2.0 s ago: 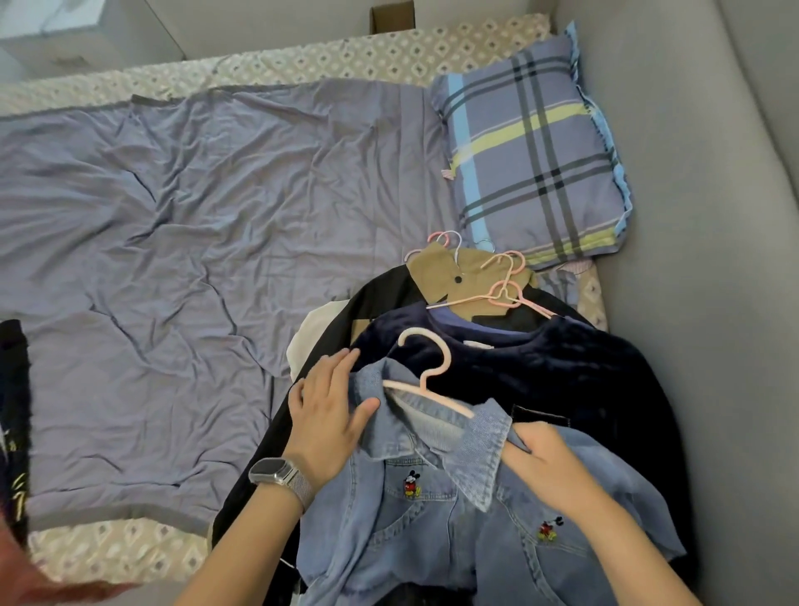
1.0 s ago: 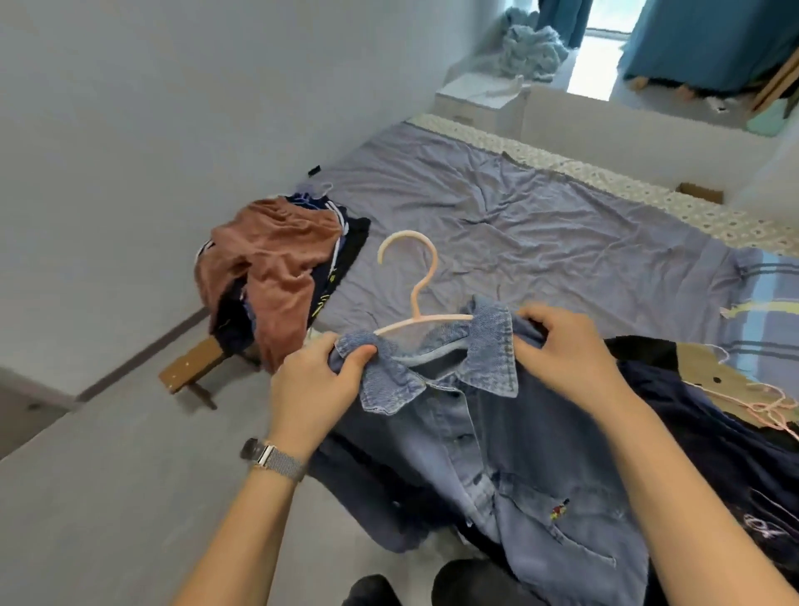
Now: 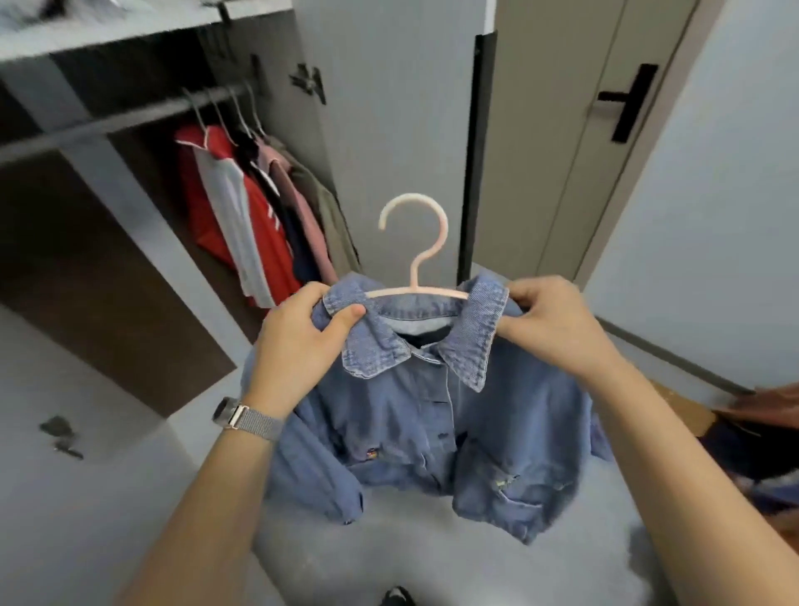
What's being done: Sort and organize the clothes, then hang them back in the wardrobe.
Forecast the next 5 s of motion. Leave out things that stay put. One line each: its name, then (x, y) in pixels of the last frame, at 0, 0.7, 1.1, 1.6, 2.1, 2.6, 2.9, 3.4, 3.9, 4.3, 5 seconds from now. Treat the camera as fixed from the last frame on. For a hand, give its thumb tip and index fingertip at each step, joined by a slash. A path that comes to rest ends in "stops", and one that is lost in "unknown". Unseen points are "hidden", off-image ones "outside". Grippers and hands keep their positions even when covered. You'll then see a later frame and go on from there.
denim jacket on hanger: (431, 412) (267, 275) (263, 235) (242, 271) (245, 253) stops
left hand: (359, 302)/(350, 306) (163, 162)/(158, 161) (133, 206)/(138, 198) (174, 226)/(182, 222) (308, 231)/(319, 224) (759, 448)/outside outside outside unknown
right hand: (479, 312)/(508, 323) (236, 174)/(257, 184) (197, 135)/(206, 142) (203, 186)/(218, 182) (405, 291)/(413, 280) outside outside unknown

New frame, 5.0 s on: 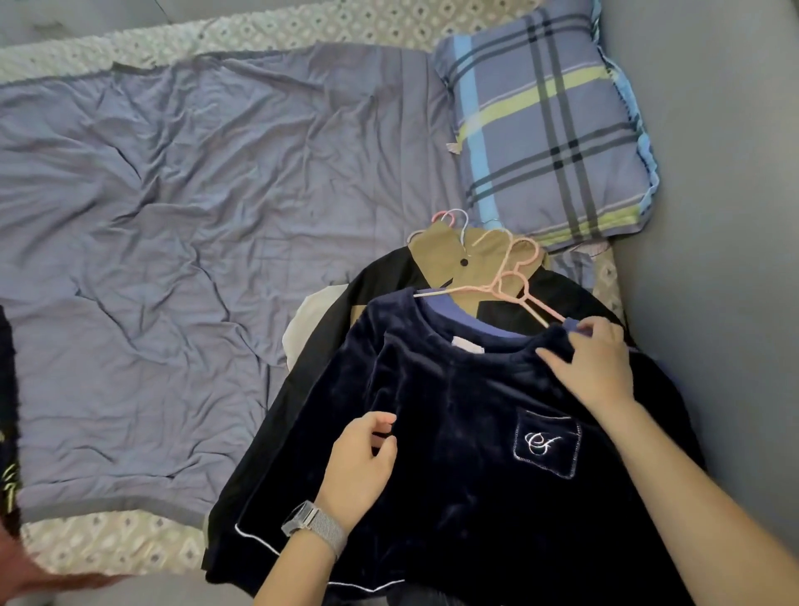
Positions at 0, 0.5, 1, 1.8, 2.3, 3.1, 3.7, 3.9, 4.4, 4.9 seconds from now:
navy velour top on hanger: (481, 469) (472, 534) (490, 523) outside hidden hidden hidden hidden hidden hidden
blue T-shirt on pink hanger: (481, 325) (481, 325) (480, 359) outside hidden hidden hidden hidden hidden hidden
left hand: (392, 435)/(395, 412) (383, 417)/(375, 431) (403, 453)/(393, 471) outside unknown
right hand: (541, 351)/(569, 350) (534, 467)/(571, 494) (536, 352)/(562, 332) outside unknown

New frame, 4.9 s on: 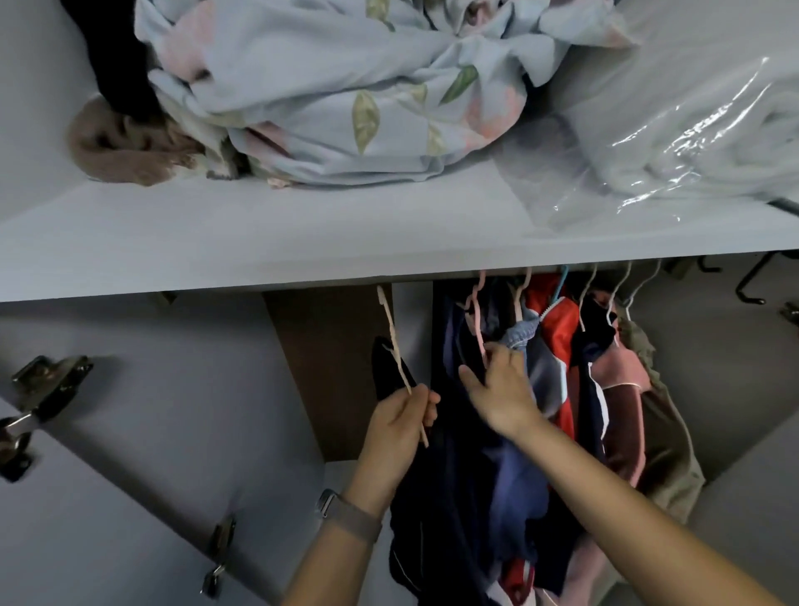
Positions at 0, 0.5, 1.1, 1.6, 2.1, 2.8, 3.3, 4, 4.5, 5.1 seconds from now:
navy velour top on hanger: (418, 500) (430, 511) (428, 479) (440, 557) stops
blue T-shirt on pink hanger: (487, 469) (483, 518) stops
left hand: (422, 384)/(441, 406) (428, 369)/(444, 364) (375, 426)/(386, 418) (473, 501)/(495, 496) unknown
right hand: (466, 365)/(482, 355) (428, 381)/(417, 411) (457, 355)/(457, 375) (520, 566)/(508, 546) unknown

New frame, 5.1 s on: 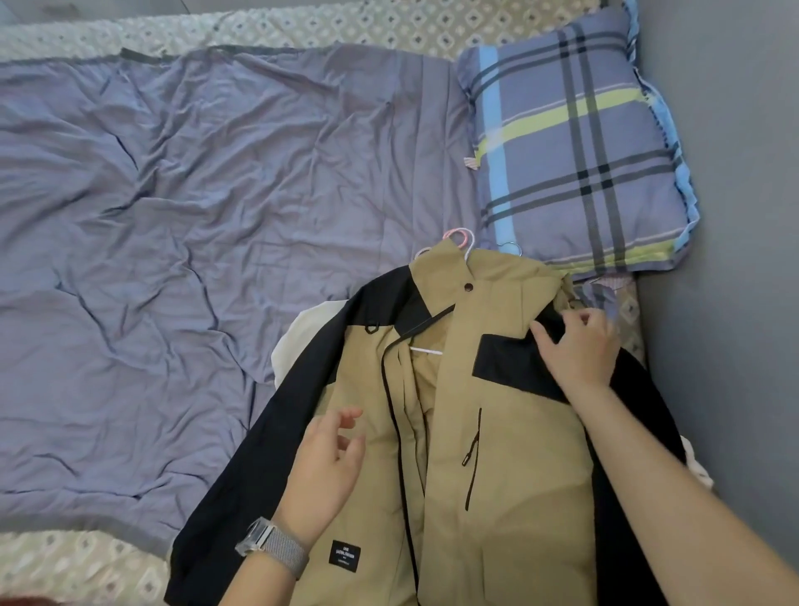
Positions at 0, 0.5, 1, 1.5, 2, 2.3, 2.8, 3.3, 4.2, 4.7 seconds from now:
khaki and black jacket on hanger: (456, 444) (438, 476) (461, 515) outside outside outside outside hidden hidden hidden
left hand: (358, 429)/(364, 407) (360, 394)/(303, 331) (393, 450)/(379, 465) outside unknown
right hand: (536, 326)/(565, 324) (533, 434)/(567, 485) (527, 438)/(530, 360) outside unknown

